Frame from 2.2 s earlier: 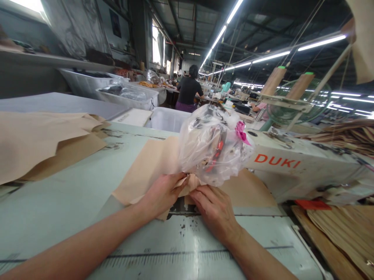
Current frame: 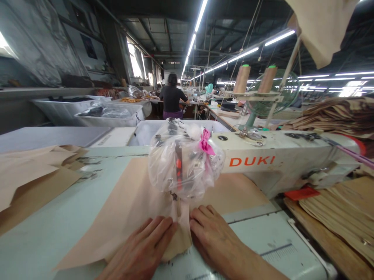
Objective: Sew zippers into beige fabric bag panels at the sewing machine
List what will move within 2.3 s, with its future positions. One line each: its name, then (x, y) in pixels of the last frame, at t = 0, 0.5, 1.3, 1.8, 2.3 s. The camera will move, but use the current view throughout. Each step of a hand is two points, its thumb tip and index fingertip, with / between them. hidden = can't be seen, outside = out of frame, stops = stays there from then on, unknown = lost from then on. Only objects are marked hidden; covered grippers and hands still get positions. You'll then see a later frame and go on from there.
beige fabric panel with zipper: (169, 208) (169, 209) (163, 204) (164, 196) (161, 195)
left hand: (154, 244)/(181, 229) (156, 245)/(181, 228) (169, 247)/(187, 215) (175, 252)/(180, 204) (180, 246)/(181, 202)
right hand: (193, 231)/(189, 234) (193, 230)/(187, 232) (190, 222)/(175, 213) (189, 213)/(175, 198) (191, 213)/(177, 198)

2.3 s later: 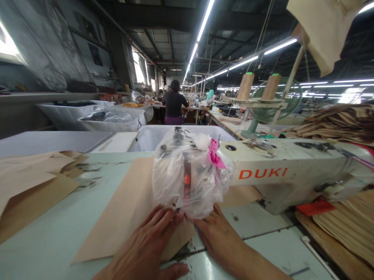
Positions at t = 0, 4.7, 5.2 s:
beige fabric panel with zipper: (164, 207) (217, 219) (217, 219)
left hand: (184, 268)/(185, 215) (170, 219)/(173, 233) (171, 222)/(171, 240)

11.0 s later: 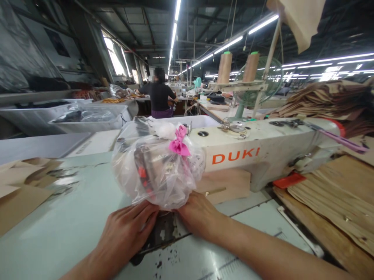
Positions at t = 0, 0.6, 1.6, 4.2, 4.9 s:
beige fabric panel with zipper: (207, 188) (208, 189) (207, 188) outside (214, 274)
left hand: (155, 213)/(160, 209) (152, 223)/(166, 216) (145, 227)/(170, 210) outside outside
right hand: (177, 212)/(169, 211) (176, 214)/(166, 214) (177, 208)/(168, 209) outside outside

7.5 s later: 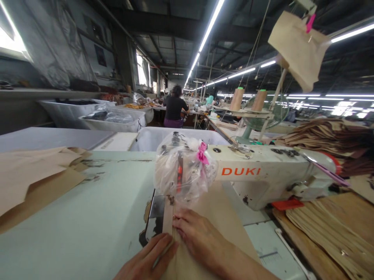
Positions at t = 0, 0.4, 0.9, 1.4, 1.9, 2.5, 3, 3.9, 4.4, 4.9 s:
beige fabric panel with zipper: (207, 218) (206, 220) (202, 242) (203, 226) (198, 213) (198, 206) (196, 209) (216, 240) (219, 236) (215, 232)
right hand: (179, 230)/(169, 226) (179, 217)/(174, 214) (176, 198)/(173, 193) (183, 237)/(174, 224) (180, 219)/(171, 202) (181, 210)/(172, 197) (186, 213)/(175, 199) (175, 226)/(176, 205) (173, 224)/(173, 201) unknown

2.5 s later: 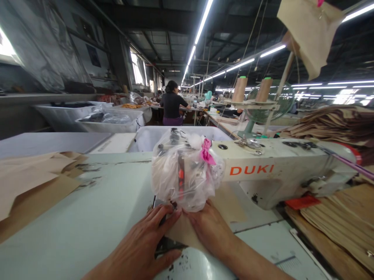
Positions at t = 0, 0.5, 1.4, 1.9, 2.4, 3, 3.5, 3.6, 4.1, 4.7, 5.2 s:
beige fabric panel with zipper: (205, 210) (202, 212) (227, 248) (230, 244) (225, 240) (228, 243) outside outside outside outside outside
purple thread snips: (345, 163) (345, 163) (345, 163) (345, 163) (345, 163) (345, 163) (351, 165) (349, 163) (277, 200) (176, 252) (185, 263)
left hand: (175, 249)/(182, 211) (177, 249)/(183, 212) (172, 250)/(178, 216) (169, 250)/(176, 214) (170, 247)/(175, 210) (170, 249)/(175, 212) (142, 265)/(154, 247) (143, 262)/(157, 254) (151, 252)/(156, 255) (148, 253)/(158, 251) (136, 267)/(157, 253)
right hand: (185, 215)/(175, 201) (191, 218)/(178, 202) (180, 234)/(179, 209) (177, 232)/(177, 205) unknown

